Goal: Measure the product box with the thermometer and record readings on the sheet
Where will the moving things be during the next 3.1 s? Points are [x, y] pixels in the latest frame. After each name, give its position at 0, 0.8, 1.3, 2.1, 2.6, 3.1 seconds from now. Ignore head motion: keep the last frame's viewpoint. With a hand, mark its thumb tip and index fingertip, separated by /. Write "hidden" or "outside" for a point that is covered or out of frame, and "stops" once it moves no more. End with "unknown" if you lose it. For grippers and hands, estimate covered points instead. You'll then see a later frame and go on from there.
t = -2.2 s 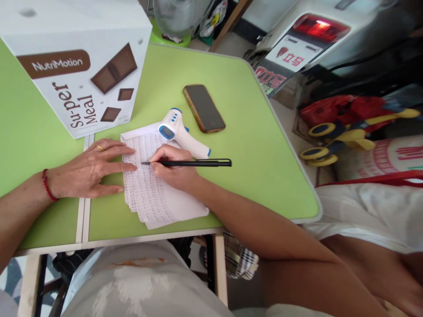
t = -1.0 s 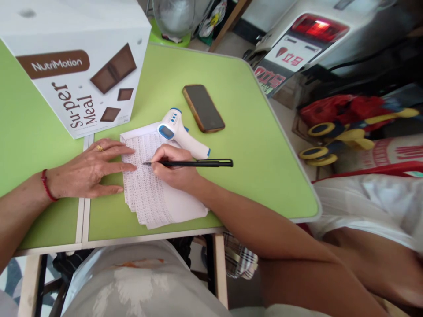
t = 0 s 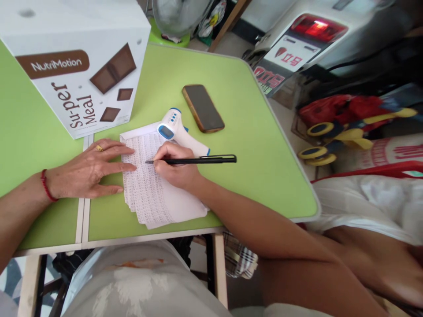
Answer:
black pen: [191, 160] [185, 157] stops
right hand: [156, 163]/[159, 166] [156, 147]/[152, 149] [154, 154]/[154, 159] stops

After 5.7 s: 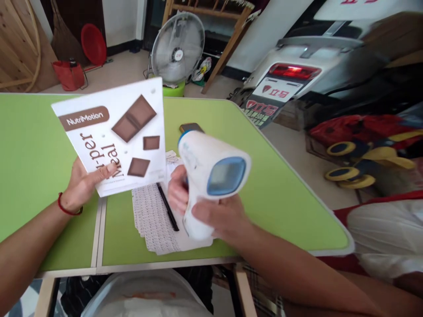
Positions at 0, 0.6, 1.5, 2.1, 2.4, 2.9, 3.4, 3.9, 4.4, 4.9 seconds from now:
black pen: [166, 203] [166, 203] [166, 203] [166, 203] [166, 203] [166, 203] [177, 184] [187, 177] [184, 178] [184, 179]
white and blue infrared thermometer: [176, 166] [168, 187] [161, 181] [168, 182] [180, 164] stops
white NutriMotion product box: [114, 137] [135, 159] [133, 158] [132, 151] [112, 128] stops
left hand: [117, 166]/[114, 154] [131, 182]/[125, 161] [128, 181]/[125, 161] [124, 177]/[122, 159] [119, 164]/[106, 145] [119, 163]/[105, 140] unknown

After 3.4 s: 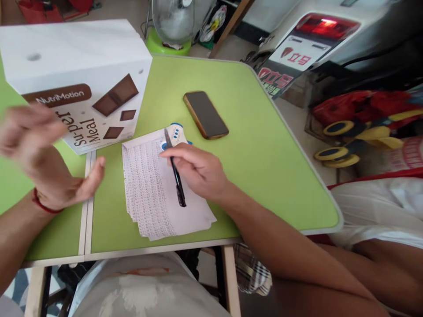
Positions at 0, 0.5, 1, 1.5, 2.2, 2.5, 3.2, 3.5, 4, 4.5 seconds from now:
black pen: [175, 169] [189, 161] [184, 160] [182, 162] [184, 162] [186, 161] [188, 160] [186, 162] [187, 162] [183, 165]
right hand: [172, 162]/[157, 157] [160, 155]/[153, 156] [157, 161]/[156, 164] [156, 162]/[155, 164] [157, 162]/[157, 164] [158, 161]/[158, 164] [160, 160]/[160, 163] [159, 161]/[159, 165] [160, 161]/[160, 164] [155, 163]/[156, 167]

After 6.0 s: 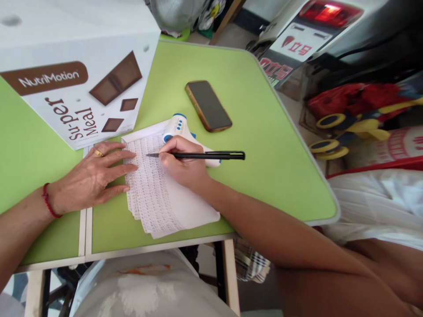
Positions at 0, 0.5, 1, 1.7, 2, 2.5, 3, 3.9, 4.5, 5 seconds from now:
right hand: [163, 156]/[163, 160] [162, 157]/[164, 161] [158, 159]/[159, 163] [160, 160]/[161, 165] [161, 159]/[162, 164] [163, 158]/[164, 162] [163, 159]/[165, 163] [157, 161]/[159, 165] stops

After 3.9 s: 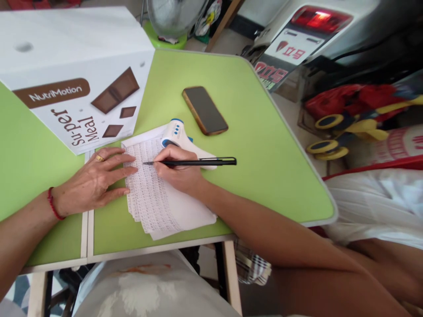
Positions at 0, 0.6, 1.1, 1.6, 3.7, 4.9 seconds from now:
black pen: [190, 162] [189, 165] [191, 164] [192, 164] [176, 191] hidden
white NutriMotion product box: [80, 79] [80, 79] [80, 79] [80, 79] [95, 110] [117, 132]
left hand: [131, 190]/[138, 171] [131, 189]/[139, 171] [130, 190]/[139, 171] [131, 190]/[138, 171] [96, 149]/[77, 116] [111, 158]/[103, 135]
right hand: [156, 164]/[158, 167] [155, 167]/[157, 169] [157, 165]/[159, 168] [157, 166]/[159, 169] [181, 166]/[186, 155] [127, 184]/[135, 172]

